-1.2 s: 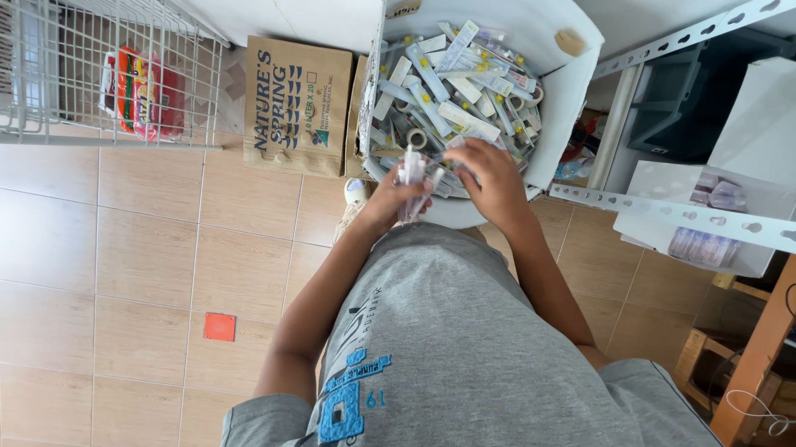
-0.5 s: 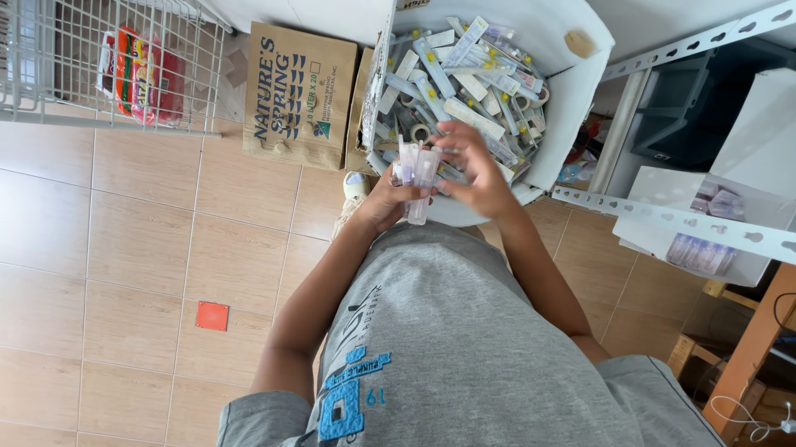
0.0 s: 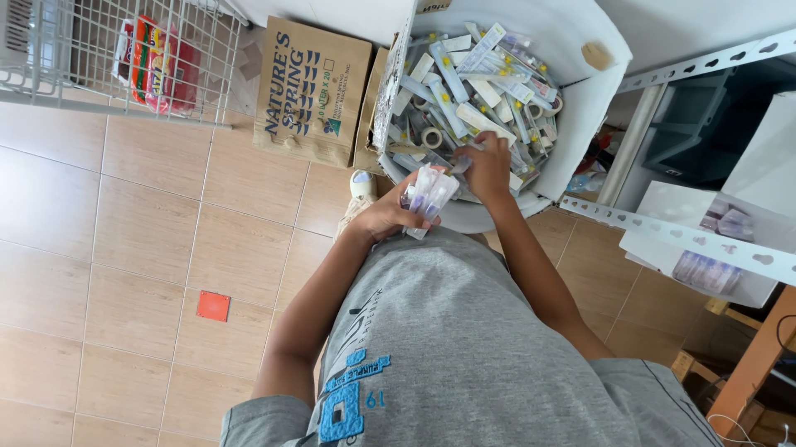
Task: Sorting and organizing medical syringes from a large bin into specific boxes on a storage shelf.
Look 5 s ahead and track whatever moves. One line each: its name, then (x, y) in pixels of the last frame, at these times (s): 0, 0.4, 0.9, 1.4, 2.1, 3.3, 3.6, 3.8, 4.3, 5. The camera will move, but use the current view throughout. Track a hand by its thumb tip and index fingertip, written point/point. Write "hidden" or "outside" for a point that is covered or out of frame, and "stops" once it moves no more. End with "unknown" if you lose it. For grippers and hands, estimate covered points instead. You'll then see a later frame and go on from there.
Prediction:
bundle of clear syringe packets: (428, 197) (422, 176) (425, 179) (428, 186) (406, 203) (411, 199) (410, 200) (409, 199) (404, 204) (413, 167)
yellow-capped syringe packet: hidden hidden hidden hidden hidden (532, 112) (526, 98) (500, 106) (470, 137) (470, 137)
left hand: (425, 229)/(441, 169) (437, 210)/(427, 143) (445, 210)/(431, 138) (440, 197)/(439, 145) (408, 215)/(411, 169) (411, 213)/(416, 162) (410, 212)/(413, 162) (408, 212)/(412, 162) (404, 215)/(407, 167) (420, 180)/(408, 128)
right hand: (469, 166)/(456, 154) (445, 189)/(433, 164) (457, 176)/(445, 169) (439, 184)/(445, 170) (514, 91)/(524, 59) (543, 104)/(559, 81) (547, 113)/(554, 93) (519, 130)/(526, 119) (511, 133)/(527, 114) (432, 198)/(441, 162)

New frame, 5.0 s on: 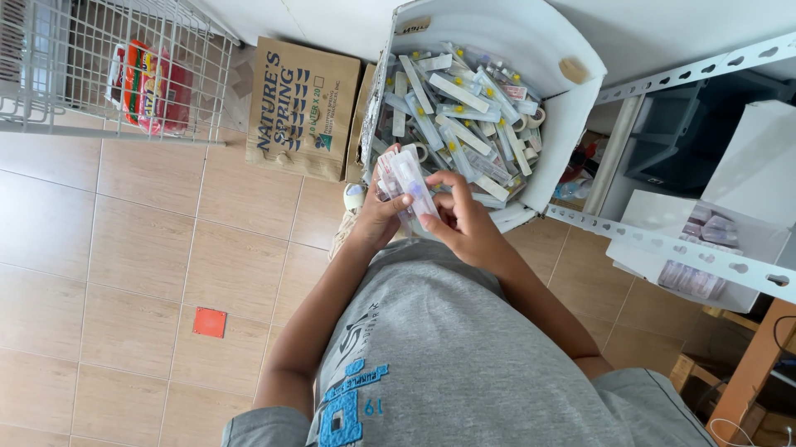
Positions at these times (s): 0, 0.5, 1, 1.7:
bundle of clear syringe packets: (403, 186) (397, 194) (378, 214) (384, 207)
purple-capped syringe packet: (414, 186) (393, 204) (388, 218) (395, 211)
left hand: (410, 199)/(397, 147) (395, 203)/(407, 172) (370, 224)/(390, 178) (379, 214)/(398, 178)
right hand: (422, 217)/(430, 182) (404, 235)/(400, 194) (449, 106)/(452, 85) (463, 121)/(467, 102)

